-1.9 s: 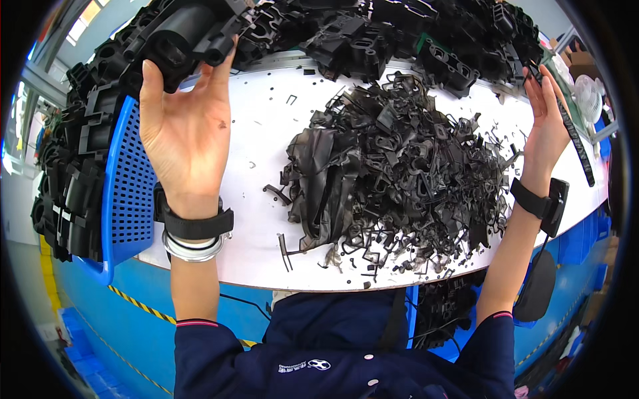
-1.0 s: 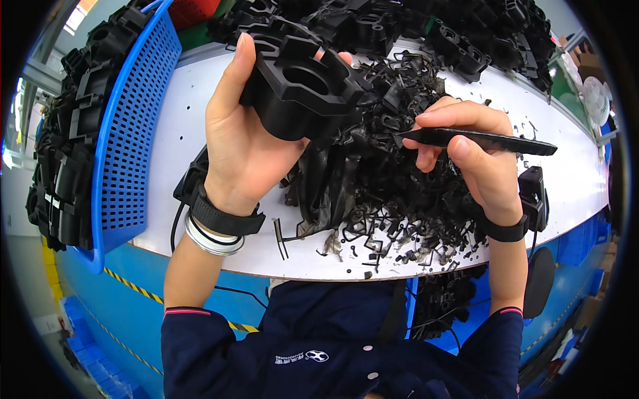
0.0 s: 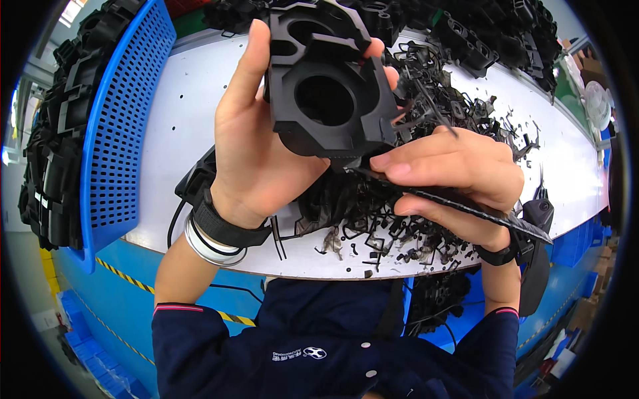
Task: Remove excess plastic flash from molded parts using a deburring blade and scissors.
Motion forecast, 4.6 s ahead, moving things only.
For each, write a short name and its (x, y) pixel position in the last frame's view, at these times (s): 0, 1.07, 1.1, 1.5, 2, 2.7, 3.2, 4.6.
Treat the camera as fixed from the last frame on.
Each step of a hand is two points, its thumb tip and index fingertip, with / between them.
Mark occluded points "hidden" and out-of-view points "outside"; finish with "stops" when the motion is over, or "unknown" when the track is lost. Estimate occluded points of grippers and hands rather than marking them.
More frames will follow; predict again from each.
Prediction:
black molded part with two round holes: (324, 85) (359, 80) (358, 79) (330, 94) (369, 135) (357, 89) (334, 73) (320, 72)
black tape-wrapped deburring blade: (454, 201) (468, 205) (471, 200) (497, 164) (473, 121) (485, 118) (511, 155) (522, 133)
left hand: (242, 42)/(355, 34) (252, 32)/(382, 40) (241, 34)/(377, 34) (280, 39)/(369, 50) (351, 109)/(388, 92) (324, 71)/(363, 31) (292, 65)/(336, 41) (295, 89)/(313, 27)
right hand: (398, 209)/(394, 167) (415, 195)/(426, 144) (425, 193)/(437, 135) (435, 140)/(419, 137) (397, 194)/(405, 195) (430, 121)/(418, 145) (506, 169)/(469, 141) (465, 95)/(451, 75)

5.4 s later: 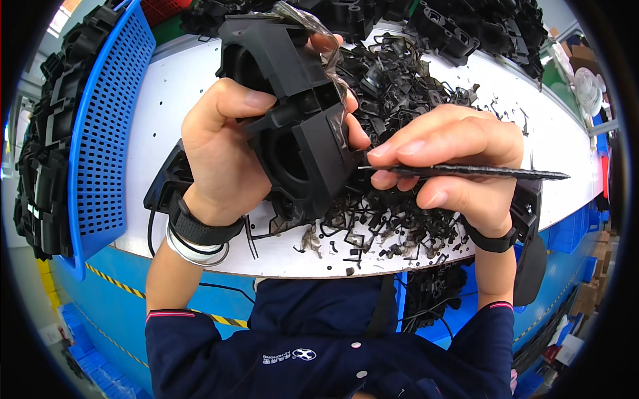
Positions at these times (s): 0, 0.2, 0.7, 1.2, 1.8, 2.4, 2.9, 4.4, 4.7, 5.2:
black molded part with two round holes: (292, 112) (292, 111) (282, 101) (308, 140) (302, 145) (327, 194) (323, 181) (311, 170) (323, 208) (345, 235)
black tape-wrapped deburring blade: (467, 172) (463, 174) (464, 173) (505, 113) (547, 103) (488, 154) (505, 119) (523, 108) (501, 134) (502, 127)
left hand: (253, 75)/(331, 44) (253, 77)/(329, 42) (248, 89)/(306, 38) (271, 114)/(361, 98) (254, 107)/(375, 97) (355, 158)/(375, 177) (341, 153)/(362, 164) (325, 151)/(357, 91) (348, 197)/(372, 150) (371, 222)/(390, 189)
right hand: (416, 214)/(400, 146) (399, 199)/(388, 157) (395, 157)/(381, 132) (439, 85)/(429, 63) (502, 55)/(489, 43) (463, 175)/(439, 133) (446, 94)/(437, 69) (493, 68)/(468, 95) (416, 151)/(418, 170) (431, 212)/(450, 215)

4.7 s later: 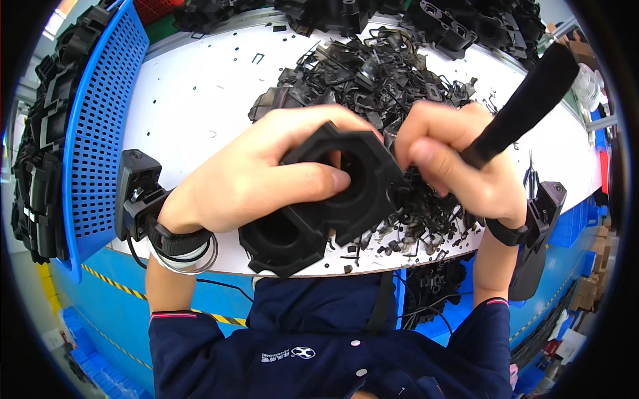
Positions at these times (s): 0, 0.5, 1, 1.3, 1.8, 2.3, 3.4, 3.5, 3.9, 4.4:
black molded part with two round holes: (321, 204) (344, 233) (346, 181) (349, 203) (312, 168) (319, 178) (320, 191) (322, 186) (322, 199) (323, 197)
black tape-wrapped deburring blade: (504, 128) (505, 120) (498, 104) (500, 100) (489, 89) (508, 161) (535, 141) (522, 154) (492, 189) (485, 202)
left hand: (347, 193)/(371, 144) (371, 218)/(390, 184) (355, 146)/(373, 112) (369, 181)/(384, 128) (336, 129)/(355, 128) (354, 119)/(367, 118) (339, 118)/(359, 171) (344, 125)/(363, 172) (353, 152)/(387, 147) (368, 156)/(394, 148)
right hand: (418, 145)/(419, 164) (433, 208)/(452, 210) (411, 117)/(411, 145) (419, 142)/(436, 164) (450, 82)/(443, 127) (474, 182)/(466, 148) (528, 146)/(500, 67) (517, 185)/(479, 108) (459, 249)/(435, 186) (447, 250)/(429, 198)

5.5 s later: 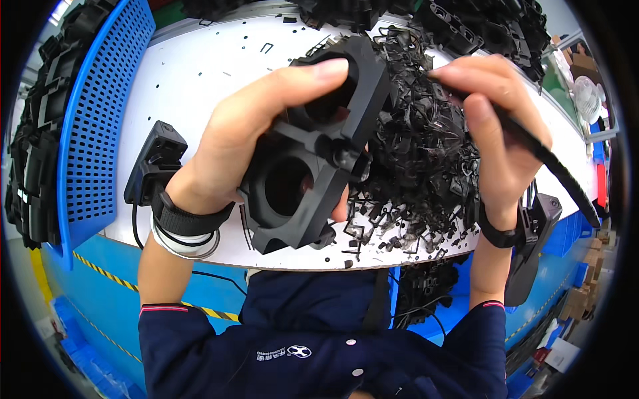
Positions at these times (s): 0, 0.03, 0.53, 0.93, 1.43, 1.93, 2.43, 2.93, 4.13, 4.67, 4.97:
black molded part with two round holes: (315, 148) (313, 145) (344, 162) (368, 179) (384, 169) (308, 125) (304, 117) (315, 117) (376, 138) (295, 119) (295, 117)
black tape-wrapped deburring blade: (524, 138) (518, 144) (503, 135) (497, 108) (492, 93) (519, 107) (515, 126) (484, 178) (477, 260) (576, 116) (476, 189)
left hand: (320, 65)/(362, 110) (314, 56)/(360, 101) (344, 59)/(383, 61) (332, 86)/(411, 80) (311, 80)/(397, 71) (281, 47)/(377, 65) (285, 43)/(372, 63) (297, 53)/(372, 73) (365, 89)/(392, 90) (274, 86)/(351, 66) (275, 76)/(348, 66)
right hand: (481, 91)/(458, 73) (466, 100)/(441, 87) (390, 179)/(389, 167) (402, 169)/(401, 181) (410, 167)/(398, 176) (474, 75)/(431, 120) (531, 66)/(440, 106) (454, 245)/(446, 147) (420, 195)/(468, 180) (586, 120)/(565, 65) (402, 234)/(416, 142)

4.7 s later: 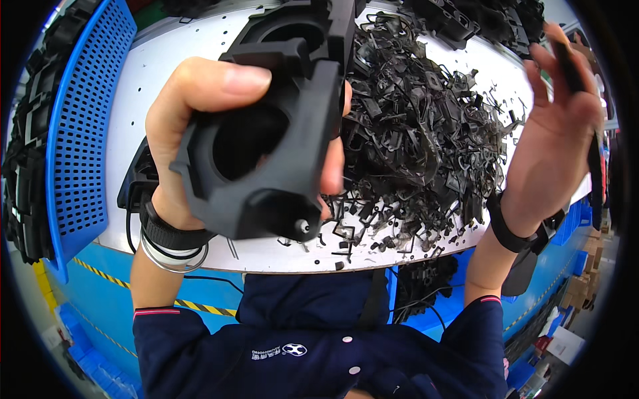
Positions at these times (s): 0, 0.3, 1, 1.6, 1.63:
black molded part with two round holes: (275, 115) (275, 112) (306, 153) (295, 125) (293, 125)
black tape-wrapped deburring blade: (584, 110) (479, 192) (471, 227) (413, 243) (413, 246)
left hand: (242, 82)/(338, 53) (241, 70)/(336, 53) (275, 113)/(334, 115) (265, 73)/(340, 92) (268, 66)/(347, 89)
right hand: (595, 116)/(571, 55) (395, 241)/(410, 138) (375, 231)/(384, 181) (350, 205)/(357, 140) (351, 205)/(362, 138)

